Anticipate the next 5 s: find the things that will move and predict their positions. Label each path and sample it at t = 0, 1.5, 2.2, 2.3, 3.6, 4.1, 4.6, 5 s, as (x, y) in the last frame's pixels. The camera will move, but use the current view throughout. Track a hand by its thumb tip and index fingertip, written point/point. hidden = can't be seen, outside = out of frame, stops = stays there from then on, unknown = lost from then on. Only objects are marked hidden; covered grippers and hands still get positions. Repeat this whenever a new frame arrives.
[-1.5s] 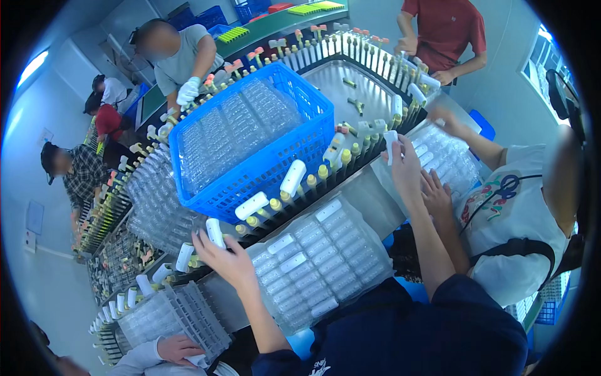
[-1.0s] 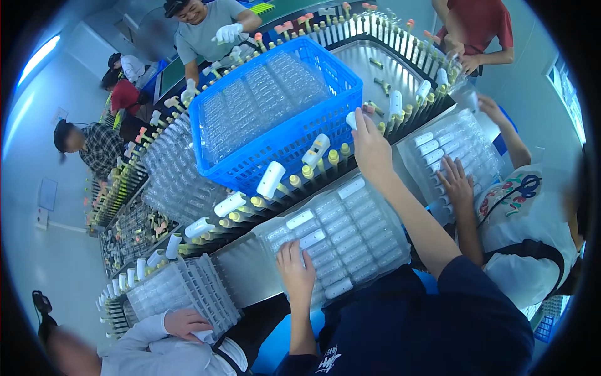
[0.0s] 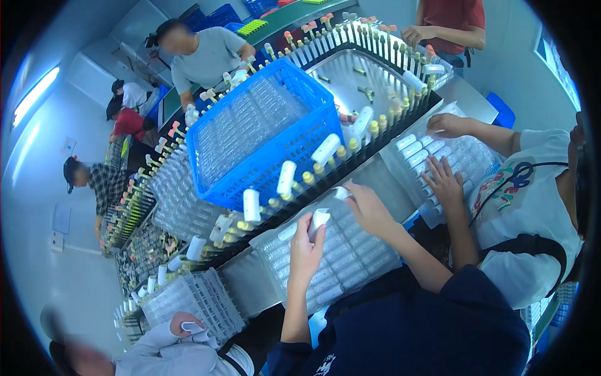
white plastic shell: (343, 194) (385, 185) (327, 140) (325, 141) (343, 130) hidden hidden hidden
bunch of white plastic shells: hidden (282, 175) (332, 291) (332, 291) (336, 288) (330, 289) (354, 216) (340, 232)
left hand: (323, 226)/(312, 213) (291, 180)/(276, 174) (322, 276)/(315, 268) (324, 279)/(318, 271) (337, 295)/(334, 283) (332, 293)/(327, 281) (359, 224)/(351, 204) (344, 237)/(336, 221)
right hand: (346, 201)/(346, 187) (388, 184)/(387, 176) (331, 157)/(327, 129) (331, 162)/(324, 134) (341, 135)/(350, 123) (325, 212)/(322, 195) (382, 228)/(383, 219) (377, 235)/(378, 234)

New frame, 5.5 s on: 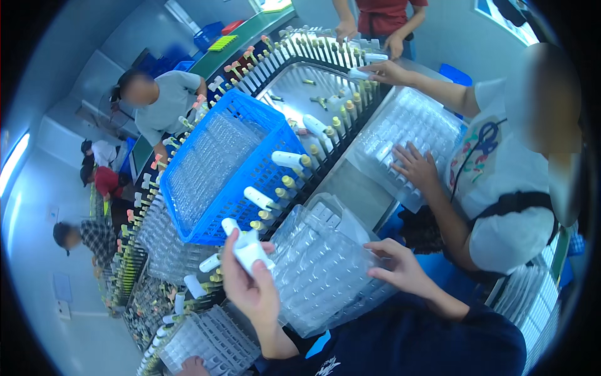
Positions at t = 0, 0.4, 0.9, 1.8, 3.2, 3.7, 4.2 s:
stack of clear plastic trays: (324, 268) (366, 295) (467, 309) (525, 335) hidden hidden hidden
bunch of white plastic shells: (251, 254) (258, 170) (270, 155) hidden (318, 283) (339, 237) (326, 168)
white plastic shell: hidden hidden hidden hidden (281, 182) (267, 196) (251, 230)
left hand: (257, 258)/(233, 232) (257, 160)/(262, 151) (273, 149)/(276, 153) (228, 213)/(215, 215) (320, 291)/(310, 282) (256, 211)/(249, 196) (256, 237)/(237, 225)
right hand: (369, 272)/(366, 248) (430, 342)/(437, 316) unknown

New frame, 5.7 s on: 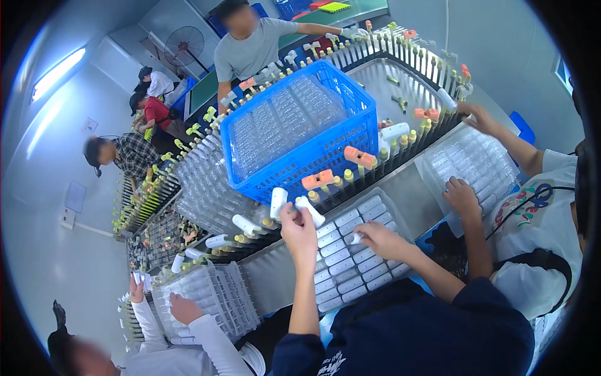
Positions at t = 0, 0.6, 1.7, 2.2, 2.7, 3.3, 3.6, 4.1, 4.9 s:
bunch of white plastic shells: (355, 238) (411, 197) (411, 190) (360, 139) hidden hidden hidden hidden hidden
white plastic shell: (310, 211) (265, 202) (223, 285) (287, 271) (356, 148) (325, 230) (336, 259) (342, 255) (252, 227)
left hand: (305, 209)/(294, 204) (268, 198)/(261, 198) (225, 270)/(213, 271) (295, 263)/(281, 257) (365, 147)/(349, 137) (332, 220)/(325, 211) (336, 265)/(333, 257) (339, 262)/(337, 252) (248, 243)/(237, 236)
right hand: (362, 241)/(358, 233) (416, 190)/(412, 180) (412, 179)/(412, 174) (354, 149)/(363, 136) (357, 252)/(353, 241) (380, 254)/(378, 247) (388, 255)/(384, 248) (390, 252)/(385, 241) (302, 190)/(299, 175)

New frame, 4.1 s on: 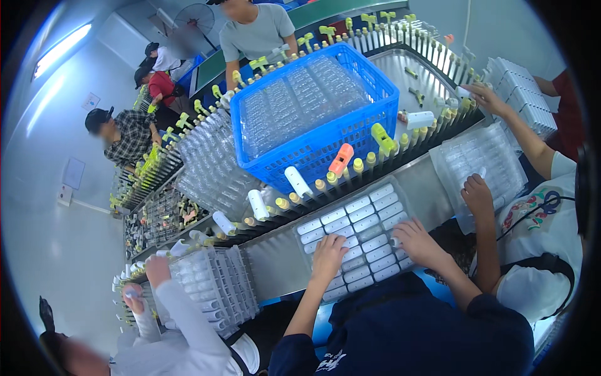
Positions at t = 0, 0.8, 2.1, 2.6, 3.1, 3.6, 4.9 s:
white plastic shell: (347, 243) (253, 214) hidden hidden hidden hidden hidden
white plastic shell: hidden (324, 175) (377, 145) (380, 210) (376, 264) (389, 217) hidden
white plastic shell: hidden hidden hidden hidden hidden (324, 202) (324, 263)
left hand: (347, 250)/(345, 240) (257, 224)/(245, 216) (344, 270)/(339, 261) (356, 285)/(355, 272) (353, 295)/(351, 283) (337, 215)/(318, 201) (329, 274)/(327, 270)
right hand: (400, 244)/(396, 232) (323, 171)/(320, 155) (368, 143)/(373, 138) (327, 217)/(323, 202) (379, 271)/(374, 263) (395, 221)/(391, 207) (270, 211)/(261, 200)

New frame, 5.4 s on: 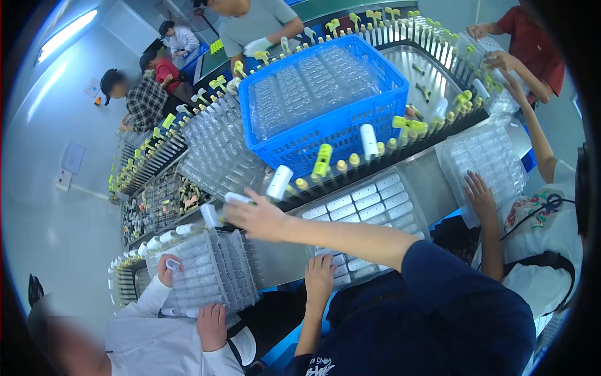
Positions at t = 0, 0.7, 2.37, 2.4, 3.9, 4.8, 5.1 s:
white plastic shell: (324, 254) (353, 149) (333, 249) (333, 246) hidden hidden hidden
white plastic shell: hidden hidden hidden hidden (260, 186) (335, 260) (318, 184)
white plastic shell: hidden hidden hidden hidden (336, 154) (385, 240) (382, 239)
left hand: (336, 267)/(331, 258) (343, 157)/(346, 141) (334, 253)/(331, 240) (333, 251)/(328, 239) (289, 205)/(273, 195) (338, 263)/(330, 251) (322, 187)/(310, 181)
right hand: (249, 236)/(232, 218) (367, 245)/(360, 239) (333, 239)/(326, 221) (347, 248)/(340, 233) (347, 159)/(335, 145) (372, 266)/(370, 260) (375, 267)/(371, 260)

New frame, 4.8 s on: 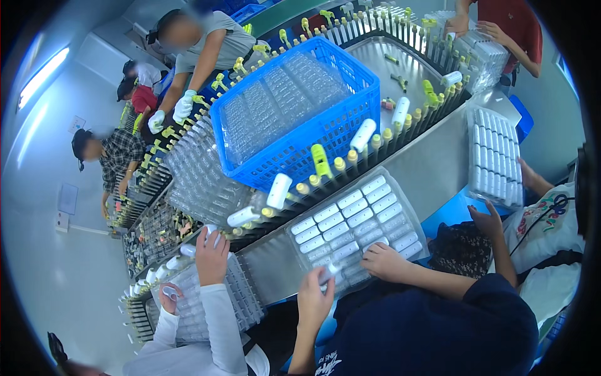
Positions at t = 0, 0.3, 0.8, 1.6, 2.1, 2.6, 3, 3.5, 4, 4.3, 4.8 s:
white plastic shell: (327, 274) (297, 203) (241, 199) hidden hidden hidden hidden hidden hidden hidden hidden
white plastic shell: hidden hidden hidden hidden hidden hidden (367, 215) (344, 127) (339, 136) hidden hidden
white plastic shell: hidden hidden hidden hidden hidden hidden (389, 107) (391, 167) (388, 216) (383, 216) (400, 124)
left hand: (331, 277)/(321, 266) (301, 207)/(289, 201) (247, 199)/(239, 204) (341, 270)/(338, 261) (355, 258)/(350, 246) (352, 248)/(348, 234) (369, 218)/(358, 197) (355, 122)/(346, 123) (345, 139)/(330, 129) (342, 236)/(337, 228) (333, 245)/(328, 233)
right hand: (368, 272)/(365, 266) (370, 272)/(366, 266) (380, 270)/(375, 264) (294, 184)/(288, 162) (387, 207)/(379, 197) (381, 204)/(377, 197) (390, 123)/(390, 111) (355, 189)/(353, 171) (389, 222)/(385, 212) (388, 219)/(384, 211) (406, 134)/(403, 121)

